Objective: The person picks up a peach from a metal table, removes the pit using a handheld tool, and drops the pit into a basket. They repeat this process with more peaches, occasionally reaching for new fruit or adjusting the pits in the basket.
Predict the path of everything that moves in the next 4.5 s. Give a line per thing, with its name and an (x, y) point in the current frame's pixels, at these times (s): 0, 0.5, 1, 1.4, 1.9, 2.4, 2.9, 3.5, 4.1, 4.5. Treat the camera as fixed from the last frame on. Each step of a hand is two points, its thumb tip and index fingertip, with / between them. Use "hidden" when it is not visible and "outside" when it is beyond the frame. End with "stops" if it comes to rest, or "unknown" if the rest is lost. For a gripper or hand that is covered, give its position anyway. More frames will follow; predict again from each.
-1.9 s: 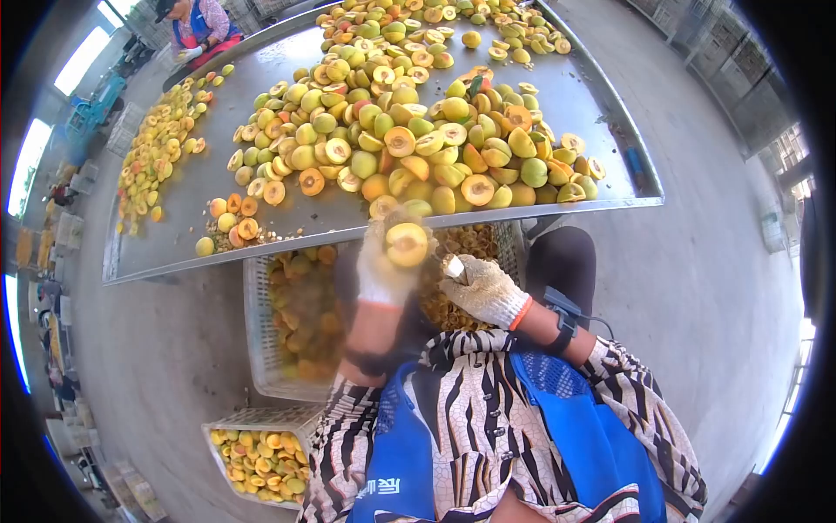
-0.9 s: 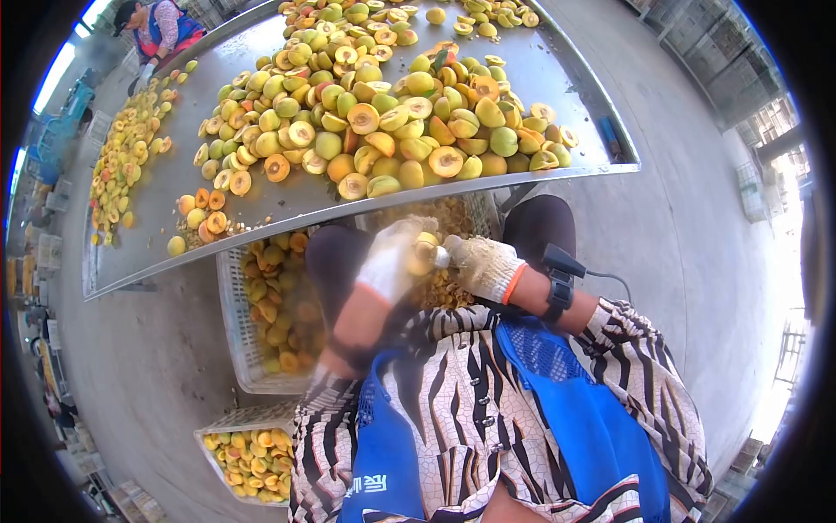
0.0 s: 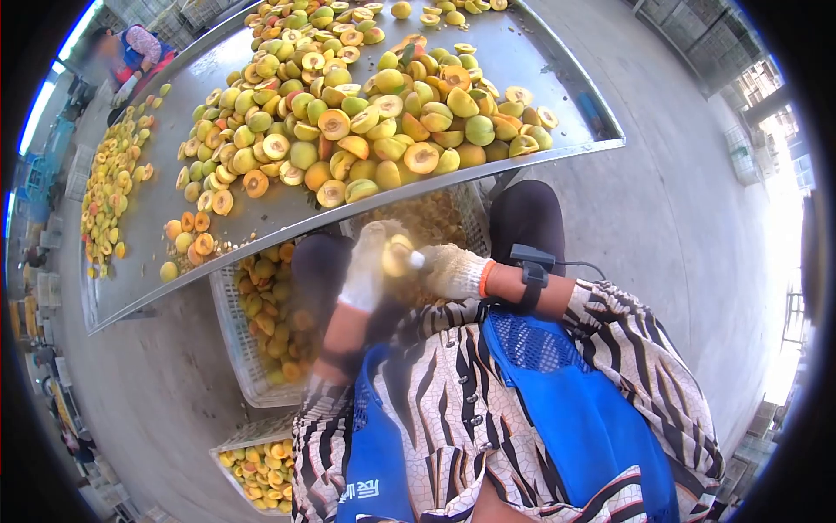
metal pitting tool with white wrap: (417, 260) (406, 258) (410, 258) (412, 264) (417, 257) (410, 273) (414, 276) (418, 273) (427, 236) (423, 244)
yellow peach half: (397, 255) (384, 252) (392, 252) (395, 251) (404, 239) (397, 254) (405, 257) (396, 250) hidden hidden
left hand: (376, 226)/(395, 227) (348, 229)/(380, 227) (368, 226)/(389, 229) (368, 224)/(391, 231) (375, 213)/(404, 215) (380, 224)/(401, 233) (398, 236)/(409, 232) (386, 226)/(396, 220) (329, 194)/(310, 195) (318, 187)/(302, 179)
right hand: (427, 276)/(422, 273) (419, 274)/(413, 263) (422, 274)/(415, 269) (416, 291)/(408, 286) (410, 276)/(406, 275) (405, 300)/(410, 306) (417, 310)/(418, 309) (420, 299)/(422, 308) (414, 258)/(417, 260) (410, 268)/(414, 266)

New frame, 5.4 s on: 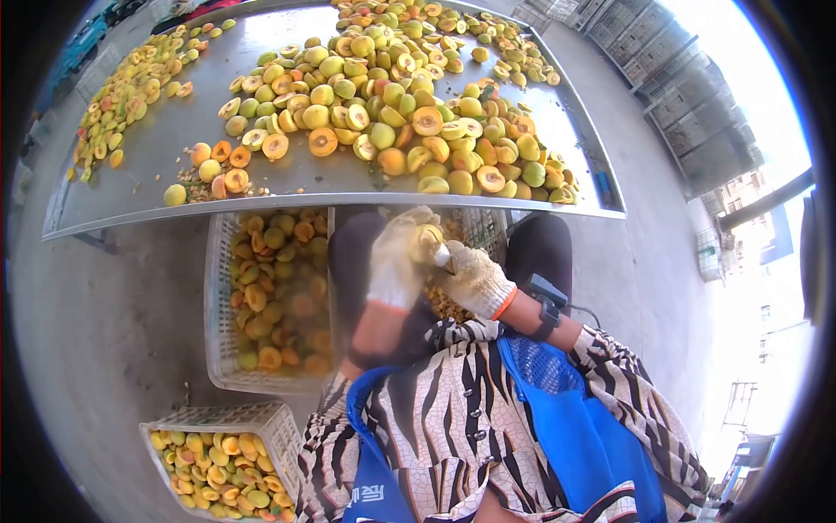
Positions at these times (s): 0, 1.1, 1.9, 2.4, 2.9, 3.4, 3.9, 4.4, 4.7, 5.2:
metal pitting tool with white wrap: (441, 256) (393, 300) (499, 278) (521, 254) (503, 254) (493, 255) (469, 234) (484, 222) (492, 249) (501, 246)
yellow peach half: (428, 241) hidden (483, 260) (516, 230) hidden hidden hidden hidden hidden hidden
yellow-green peach half: (432, 187) (432, 187) (432, 187) (432, 187) (432, 187) (432, 188) (432, 190) (418, 213) (414, 226) (461, 232)
left hand: (408, 221)/(424, 214) (347, 252)/(365, 255) (502, 230)/(506, 235) (517, 192)/(526, 201) (349, 197)/(328, 187) (454, 187)/(438, 179) (408, 173)/(420, 172) (384, 207)/(406, 202) (398, 209)/(410, 200) (461, 204)/(473, 199)
right hand: (435, 269)/(438, 259) (389, 327)/(392, 327) (498, 304)/(497, 306) (517, 265)/(508, 274) (500, 271)/(493, 272) (480, 268)/(488, 271) (461, 255)/(456, 251) (466, 231)/(460, 225) (480, 265)/(478, 256) (509, 259)/(497, 253)

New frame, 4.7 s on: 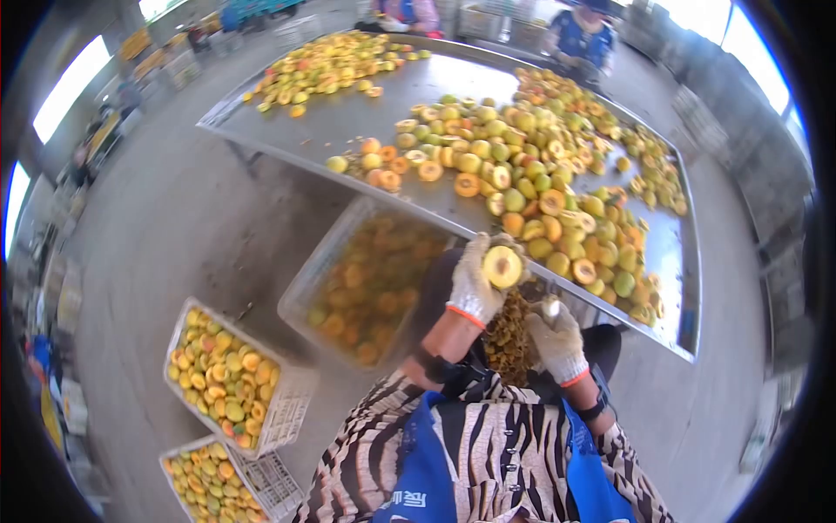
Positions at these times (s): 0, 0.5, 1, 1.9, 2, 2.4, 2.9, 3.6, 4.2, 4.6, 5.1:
metal pitting tool with white wrap: (550, 309) (557, 308) (550, 319) (547, 325) (545, 324) (550, 323) (536, 329) (535, 327) (534, 335) (539, 336) (538, 343)
yellow-green peach half: (502, 267) (537, 292) (547, 298) (544, 305) (546, 305) (544, 304) (536, 312) (533, 310) (532, 321) (533, 318) (532, 330)
left hand: (493, 241)/(504, 239) (540, 261)/(553, 264) (559, 274)/(561, 275) (559, 282)/(561, 284) (564, 284)/(566, 285) (562, 285)/(564, 285) (553, 291)/(558, 295) (547, 288)/(548, 290) (556, 316)/(553, 312) (546, 300)/(545, 302) (551, 312)/(553, 317)
right hand: (535, 316)/(537, 309) (558, 320)/(553, 314) (543, 332)/(550, 328) (539, 336)/(539, 331) (537, 337)/(535, 333) (541, 341)/(531, 344) (528, 341)/(523, 335) (535, 343)/(533, 336) (529, 359)/(528, 360) (534, 351)/(534, 342) (530, 358)/(528, 362)

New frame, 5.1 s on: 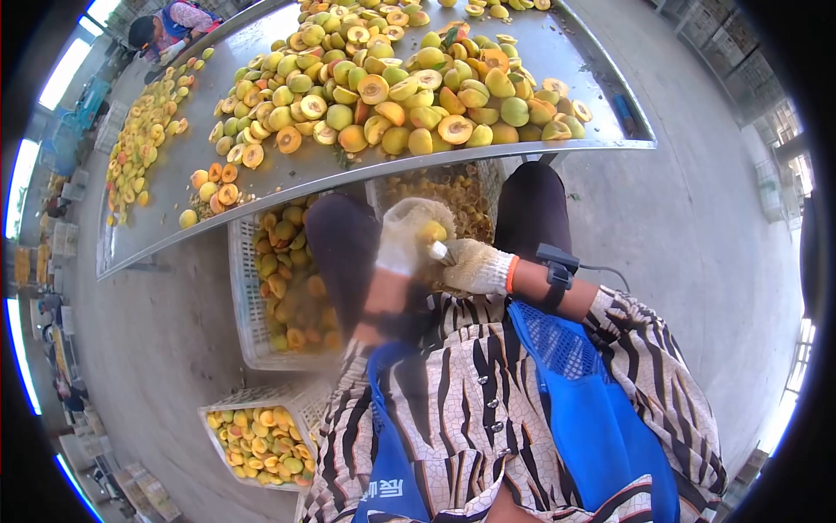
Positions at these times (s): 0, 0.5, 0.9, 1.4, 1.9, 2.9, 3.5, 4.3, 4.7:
metal pitting tool with white wrap: (439, 251) (436, 243) (443, 218) (454, 219) (460, 199) (445, 213) (446, 219) (451, 245) (455, 243)
yellow-green peach half: (432, 234) (417, 215) (284, 233) hidden hidden hidden hidden hidden hidden
golden peach half: (421, 141) (421, 141) (421, 141) (421, 141) (420, 134) (420, 197) (430, 212) (444, 222) (447, 223)
left hand: (429, 209)/(438, 210) (402, 191)/(413, 189) (259, 216)/(256, 208) (436, 197)/(436, 186) (435, 141)/(413, 131) (397, 180)/(404, 169) (395, 182)/(421, 184) (425, 185)/(445, 198) (430, 195)/(442, 199)
right hand: (439, 274)/(443, 277) (436, 265)/(435, 264) (440, 233)/(445, 228) (453, 238)/(444, 242) (446, 226)/(438, 227) (442, 235)/(449, 218) (446, 244)/(454, 224) (451, 277)/(453, 282) (452, 240)/(459, 266)

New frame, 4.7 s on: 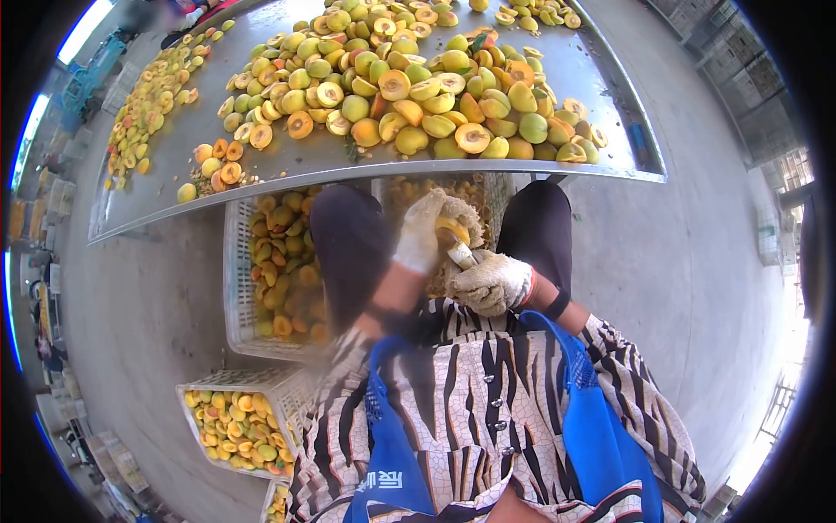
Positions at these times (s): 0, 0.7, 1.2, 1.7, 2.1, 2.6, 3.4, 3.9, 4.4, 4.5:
metal pitting tool with white wrap: (460, 255) (474, 221) (461, 230) (478, 216) (444, 212) (444, 224) (446, 251) (445, 262) stops
golden peach half: (452, 231) (369, 202) hidden hidden hidden hidden hidden hidden hidden hidden
orange peach half: (366, 132) (366, 132) (366, 132) (358, 140) (411, 193) (426, 205) (438, 224) (437, 233) (432, 219) (423, 216)
left hand: (439, 201)/(450, 207) (342, 174)/(358, 173) (360, 144)/(342, 123) (349, 125)/(355, 120) (383, 169)/(410, 168) (402, 188)/(415, 179) (418, 193)/(434, 196) (424, 205)/(442, 209) (407, 186)/(427, 188) (399, 185)/(419, 188)
right hand: (457, 251)/(461, 278) (473, 249)/(458, 253) (450, 255)/(440, 257) (461, 237)/(465, 241) (434, 236)/(445, 221) (450, 245)/(441, 233) (432, 278)/(434, 281) (436, 293)/(441, 298) (439, 278)/(436, 255) (440, 280)/(437, 258)

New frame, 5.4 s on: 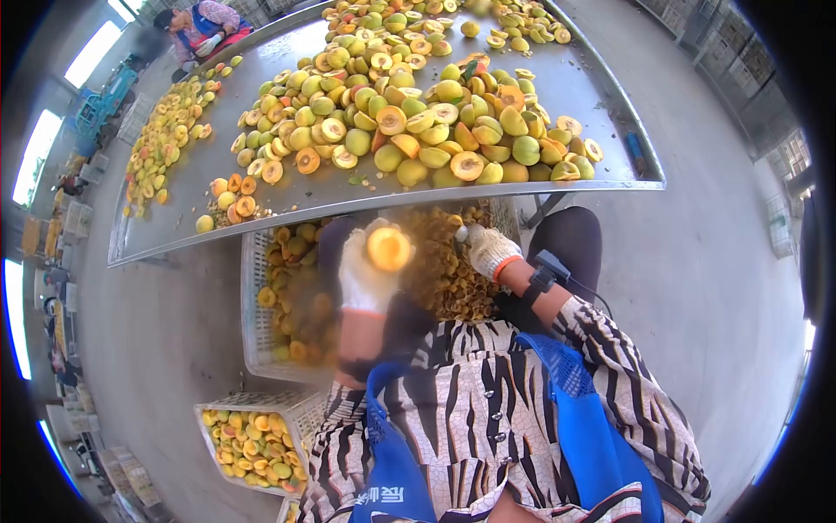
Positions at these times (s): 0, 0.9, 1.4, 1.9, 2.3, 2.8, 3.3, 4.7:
metal pitting tool with white wrap: (462, 234) (466, 250) (467, 244) (464, 247) (454, 251) (448, 250) (470, 245) hidden
orange peach half: (388, 248) (457, 232) hidden hidden hidden hidden hidden hidden
left hand: (359, 228)/(381, 224) (463, 233)/(460, 216) (446, 218)/(458, 226) (447, 219)/(460, 235) (428, 212)/(456, 227) (415, 213)/(434, 222) (418, 219)/(428, 224) (355, 154)/(344, 151)
right hand: (467, 246)/(468, 238) (463, 269)/(452, 271) (457, 259)/(471, 267) (454, 264)/(469, 272) (453, 266)/(457, 274) (436, 270)/(440, 281) (454, 264)/(459, 275) (447, 286)/(447, 284)

